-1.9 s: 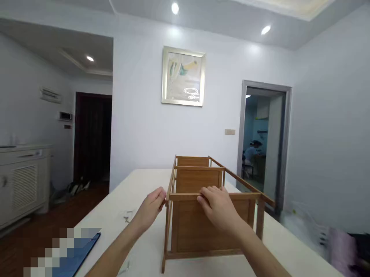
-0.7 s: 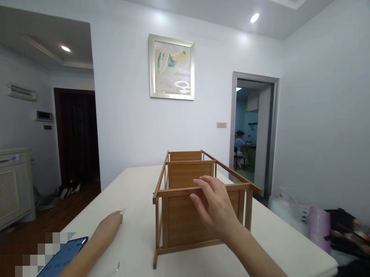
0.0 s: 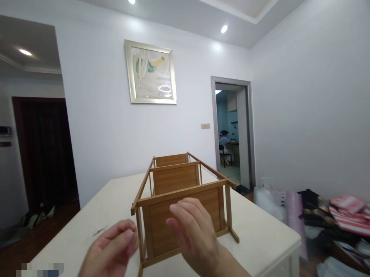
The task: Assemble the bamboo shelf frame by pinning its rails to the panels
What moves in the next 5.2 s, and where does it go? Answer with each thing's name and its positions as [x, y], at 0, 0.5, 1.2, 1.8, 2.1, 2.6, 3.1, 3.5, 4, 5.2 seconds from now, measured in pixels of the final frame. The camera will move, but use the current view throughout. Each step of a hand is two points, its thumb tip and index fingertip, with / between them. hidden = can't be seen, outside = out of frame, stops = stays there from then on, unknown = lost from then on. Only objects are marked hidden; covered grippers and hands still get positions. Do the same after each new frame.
bamboo shelf frame: [179, 203] [179, 203] [177, 201] [177, 207] [177, 207] [175, 205] [174, 204] [174, 204] [168, 201] [160, 199]
small metal screw: [119, 208] [202, 198] [238, 182] [229, 182] [230, 183] [230, 182] hidden hidden hidden hidden
left hand: [129, 228]/[130, 226] [203, 204]/[198, 207] [222, 186]/[222, 181] [228, 186]/[220, 188] [228, 186]/[220, 189] [226, 187]/[219, 189] [226, 188]/[219, 190] [225, 188]/[218, 190] [217, 189]/[211, 191] [207, 190]/[201, 192]
right hand: [177, 221]/[171, 208] [210, 211]/[202, 202] [242, 178]/[238, 179] [233, 180]/[228, 182] [232, 180]/[227, 182] [233, 181]/[227, 181] [230, 180]/[235, 188] [231, 176]/[236, 192] [226, 180]/[227, 187] [215, 181]/[217, 189]

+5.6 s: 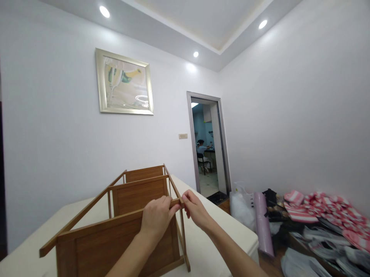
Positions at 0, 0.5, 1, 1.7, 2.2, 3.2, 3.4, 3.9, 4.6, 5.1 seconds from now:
small metal screw: hidden hidden hidden outside outside [191, 248] [191, 251] [190, 251] [188, 250] [187, 248]
left hand: [175, 203]/[170, 206] [177, 206]/[175, 199] outside outside outside [150, 274]/[158, 273] [149, 275]/[159, 268] [148, 272]/[157, 267] [153, 268]/[157, 274] outside
right hand: [182, 193]/[184, 203] [186, 188]/[190, 202] [152, 270]/outside outside outside [197, 242]/[194, 247] [196, 243]/[193, 248] [195, 248]/[192, 252] [194, 252]/[189, 259] [192, 248]/[188, 256]

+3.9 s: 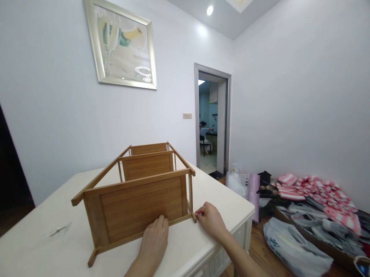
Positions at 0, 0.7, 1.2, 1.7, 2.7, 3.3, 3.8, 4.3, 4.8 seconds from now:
left hand: [159, 227]/[166, 223] [163, 224]/[166, 228] [110, 248]/[107, 253] [95, 250]/[100, 242] [98, 250]/[103, 245] [98, 250]/[102, 243] [99, 250]/[103, 243] [99, 250]/[103, 245] [99, 247]/[99, 240]

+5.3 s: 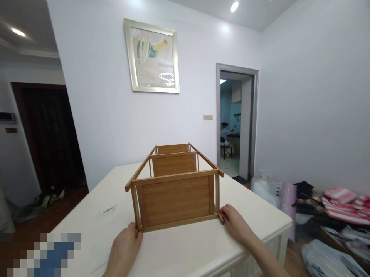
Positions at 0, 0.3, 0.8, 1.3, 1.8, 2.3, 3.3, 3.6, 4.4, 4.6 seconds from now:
left hand: [136, 230]/[137, 232] [138, 229]/[137, 232] [139, 229]/[138, 229] [139, 229]/[139, 225] [139, 229]/[139, 227] [140, 229]/[141, 226] [143, 236]/[141, 222] [144, 236]/[143, 221] [113, 207]/[110, 206] [113, 208]/[110, 206]
right hand: [225, 213]/[222, 217] [224, 213]/[221, 216] [223, 210]/[220, 216] [226, 213]/[222, 216] [227, 213]/[222, 215] [225, 207]/[220, 208] [151, 236]/[146, 222] [151, 235]/[148, 225] [159, 231]/[148, 225] [159, 232]/[148, 225]

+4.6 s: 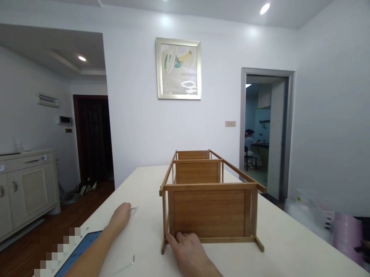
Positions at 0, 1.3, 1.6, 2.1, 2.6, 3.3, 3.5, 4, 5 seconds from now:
small metal screw: [133, 208] [162, 237] [161, 238] [164, 239] [167, 240] stops
left hand: [134, 210]/[132, 207] [158, 238]/[162, 234] [156, 239]/[162, 237] [158, 239]/[163, 239] [162, 239]/[167, 241] [163, 241]/[167, 243] [163, 241]/[168, 242] stops
right hand: [179, 248]/[168, 237] [180, 243]/[169, 233] [181, 243]/[170, 230] [181, 244]/[171, 236] [183, 243]/[172, 237] [183, 245]/[173, 237] [183, 245]/[173, 238] [183, 247]/[173, 239] [184, 240]/[176, 237]

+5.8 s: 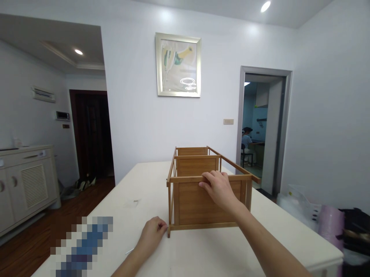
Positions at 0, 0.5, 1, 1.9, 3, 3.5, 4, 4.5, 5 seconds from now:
left hand: [165, 225]/[167, 229] [162, 220]/[165, 224] [161, 226]/[165, 226] [161, 224]/[165, 223] [159, 224]/[162, 227] [158, 223]/[162, 228] [158, 221]/[162, 226] [157, 222]/[162, 220] [156, 223]/[161, 223]
right hand: [202, 180]/[203, 179] [201, 180]/[202, 179] [200, 180]/[201, 179] [199, 179]/[199, 179] [253, 223]/[254, 233] [249, 225]/[250, 235] [247, 225]/[248, 235] stops

